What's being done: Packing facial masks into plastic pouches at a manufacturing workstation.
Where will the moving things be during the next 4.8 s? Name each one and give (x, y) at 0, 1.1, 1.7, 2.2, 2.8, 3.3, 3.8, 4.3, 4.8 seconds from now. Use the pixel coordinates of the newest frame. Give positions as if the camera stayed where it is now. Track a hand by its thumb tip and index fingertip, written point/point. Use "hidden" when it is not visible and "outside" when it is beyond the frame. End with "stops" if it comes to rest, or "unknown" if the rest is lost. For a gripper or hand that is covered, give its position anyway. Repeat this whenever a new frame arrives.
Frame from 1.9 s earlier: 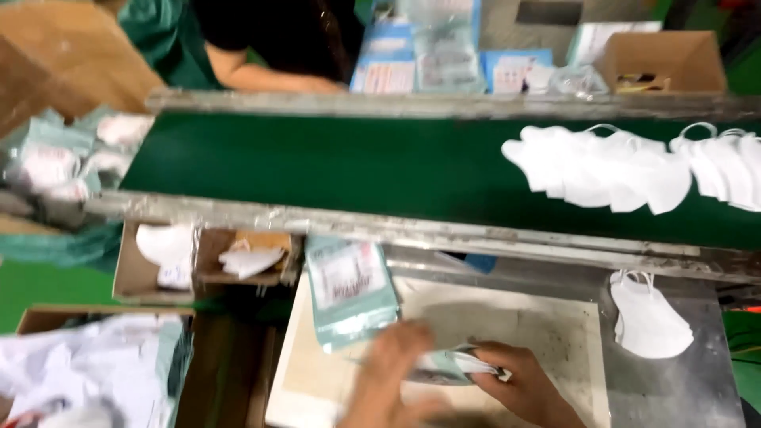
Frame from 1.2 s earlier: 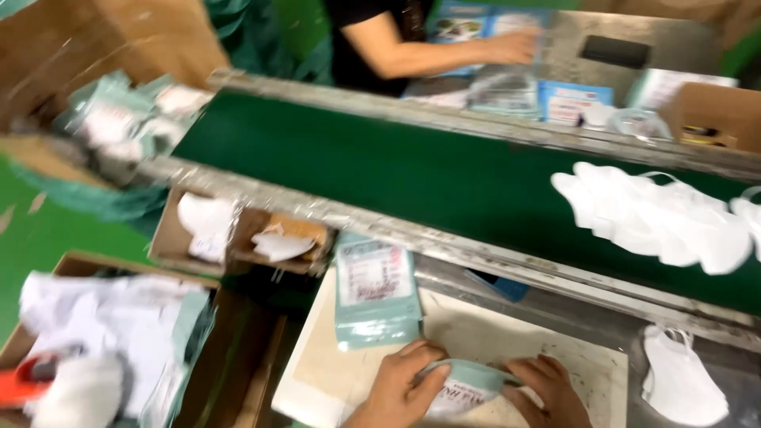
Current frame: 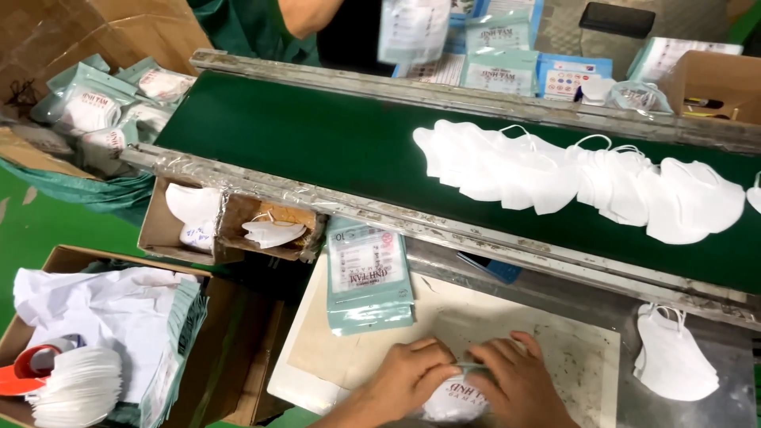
stack of white face masks: (497, 166) (522, 167) (523, 341) (494, 353) (491, 358) (513, 413) (503, 350) (489, 367) (442, 358)
left hand: (457, 374)/(450, 368) (503, 173)/(484, 149) (492, 387)/(498, 315) (485, 390)/(466, 326) (450, 389)/(458, 358) (477, 388)/(486, 364) (477, 366)/(484, 332) (452, 351)/(458, 331) (376, 303)/(379, 298)
right hand: (475, 370)/(476, 365) (516, 214)/(521, 194) (513, 385)/(543, 327) (486, 388)/(520, 329) (529, 334)/(552, 308) (531, 374)/(529, 351) (481, 373)/(506, 330) (509, 375)/(504, 362) (458, 349)/(451, 342)

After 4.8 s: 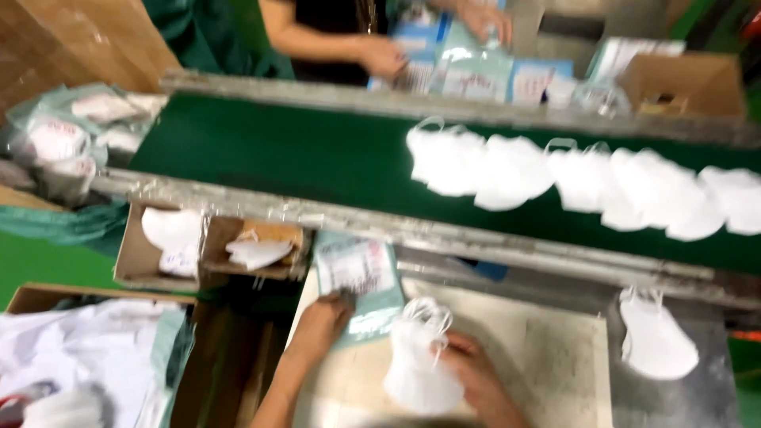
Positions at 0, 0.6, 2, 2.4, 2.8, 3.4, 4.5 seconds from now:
stack of white face masks: (420, 363) (436, 376) (460, 329) (443, 347) (450, 374) (442, 366) (466, 398)
teal and clear plastic pouch: (358, 283) (402, 306) (379, 303) (408, 338) (441, 373) (448, 357) (471, 395)
left hand: (348, 313)/(350, 307) (387, 342)/(383, 340) (427, 347)/(418, 329) (473, 421)/(472, 419) (437, 380)/(434, 352) (422, 348)/(420, 329) (458, 372)/(457, 346)
right hand: (436, 349)/(428, 342) (446, 358)/(449, 346) (468, 357)/(496, 309) (468, 357)/(467, 344) (467, 390)/(457, 362) (496, 354)/(499, 351) (475, 372)/(481, 369)

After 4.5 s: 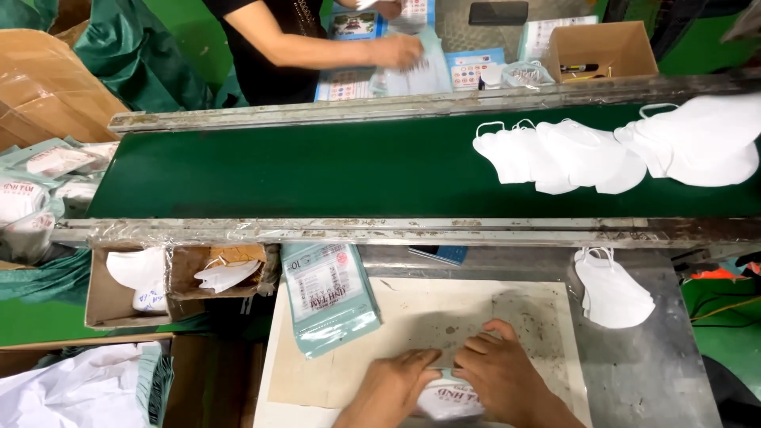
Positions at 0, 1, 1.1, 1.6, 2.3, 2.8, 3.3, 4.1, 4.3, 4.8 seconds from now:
stack of white face masks: (559, 156) (444, 175) (459, 170) (474, 287) (468, 331) (455, 325) (449, 326) (444, 346) (455, 343) (445, 341)
left hand: (437, 375)/(434, 351) (399, 168)/(364, 171) (435, 170)/(401, 166) (453, 324)/(428, 252) (460, 381)/(437, 323) (438, 356)/(437, 327) (436, 360)/(434, 347) (444, 371)/(423, 328) (462, 388)/(443, 317) (421, 362)/(413, 353)
right hand: (456, 374)/(462, 370) (463, 214)/(476, 195) (451, 213)/(459, 193) (494, 307)/(499, 253) (462, 373)/(487, 300) (482, 350)/(480, 306) (477, 352)/(475, 319) (454, 390)/(461, 318) (455, 364)/(466, 306) (524, 342)/(513, 309)

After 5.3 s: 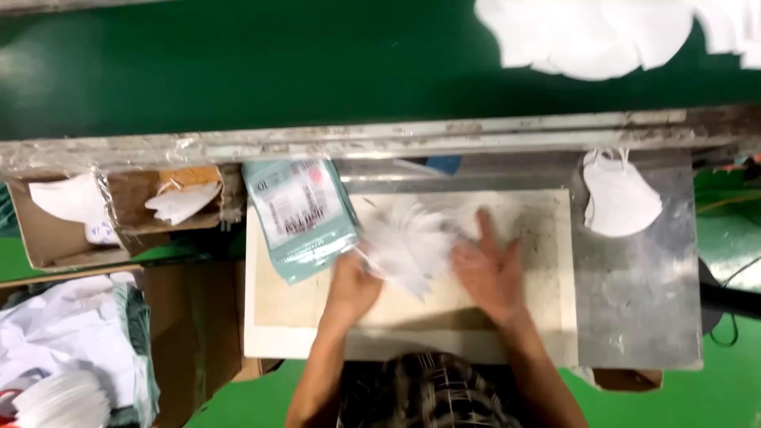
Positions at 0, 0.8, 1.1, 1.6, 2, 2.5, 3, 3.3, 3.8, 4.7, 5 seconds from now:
stack of white face masks: (407, 246) (431, 257) (426, 257) (398, 270) (376, 273) (409, 258) (389, 231) (389, 255) (409, 305) hidden hidden
teal and clear plastic pouch: (302, 216) (302, 216) (302, 216) (302, 216) (321, 219) (368, 203) (305, 235) (348, 267) (412, 295) (420, 288) (419, 272)
left hand: (388, 271)/(392, 259) (426, 270)/(412, 243) (438, 276)/(425, 252) (306, 256)/(304, 247) (333, 278)/(326, 268) (339, 265)/(320, 257) (367, 252)/(353, 227) (421, 289)/(428, 279) (411, 292)/(408, 280) (400, 264)/(396, 256) (390, 256)/(393, 238)
right hand: (522, 235)/(477, 210) (431, 282)/(482, 199) (443, 263)/(435, 249) (411, 257)/(404, 244) (381, 258)/(372, 254) (420, 234)/(412, 228) (402, 254)/(401, 220) (416, 254)/(401, 240) (424, 301)/(419, 296) (450, 278)/(456, 274) (450, 300)/(453, 270)

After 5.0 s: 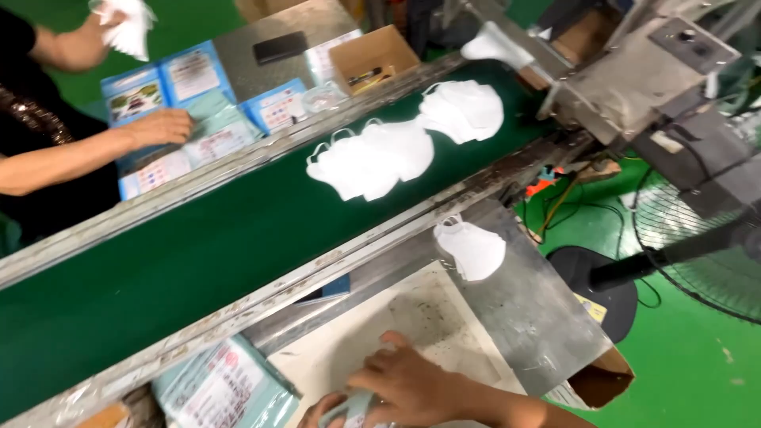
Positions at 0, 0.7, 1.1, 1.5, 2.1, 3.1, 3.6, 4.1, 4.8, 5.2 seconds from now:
stack of white face masks: (370, 158) (370, 158) (264, 226) (281, 284) (365, 372) outside (341, 384) (372, 382) (380, 386) (365, 407)
left hand: (343, 413)/(339, 392) outside/(70, 418) (185, 238)/(158, 256) (274, 296)/(234, 264) (383, 392)/(342, 346) (350, 397)/(344, 379) outside/(355, 427) (362, 397)/(327, 361) (368, 398)/(343, 378) outside
right hand: (367, 420)/(357, 390) (376, 330)/(365, 293) (312, 240)/(311, 213) (318, 271)/(305, 213) (377, 375)/(362, 318) (431, 305)/(406, 284) (419, 332)/(385, 318) (374, 389)/(365, 317) (382, 379)/(369, 369) (364, 383)/(357, 374)

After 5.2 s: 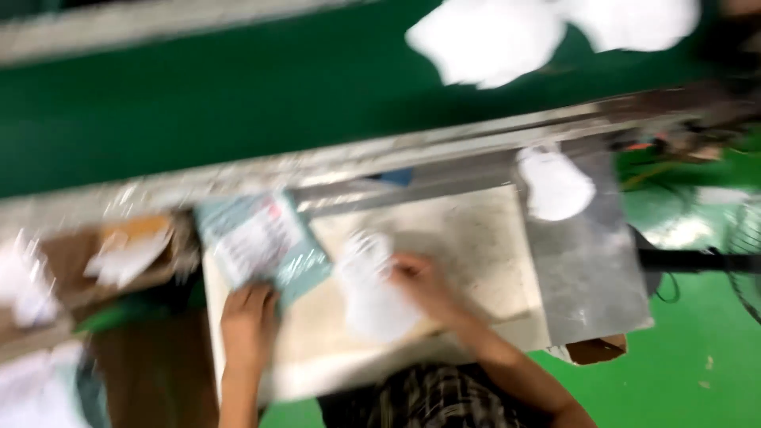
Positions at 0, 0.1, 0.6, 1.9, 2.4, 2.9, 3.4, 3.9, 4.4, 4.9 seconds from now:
stack of white face masks: (373, 289) (348, 293) (347, 301) (354, 280) hidden hidden hidden hidden hidden hidden
teal and clear plastic pouch: (262, 246) (262, 246) (288, 243) (321, 286) (378, 305) (384, 308) (364, 315) (385, 321) hidden hidden
left hand: (275, 296)/(273, 288) (274, 290)/(273, 282) (287, 290)/(282, 284) (360, 292)/(352, 277) unknown
right hand: (389, 275)/(384, 264) (360, 281)/(352, 270) (349, 277)/(349, 266) (389, 291)/(381, 274) (382, 323)/(370, 314) (409, 282)/(406, 271) (400, 305)/(407, 300) (423, 286)/(420, 252) (463, 197)/(465, 165) (578, 72)/(599, 50)

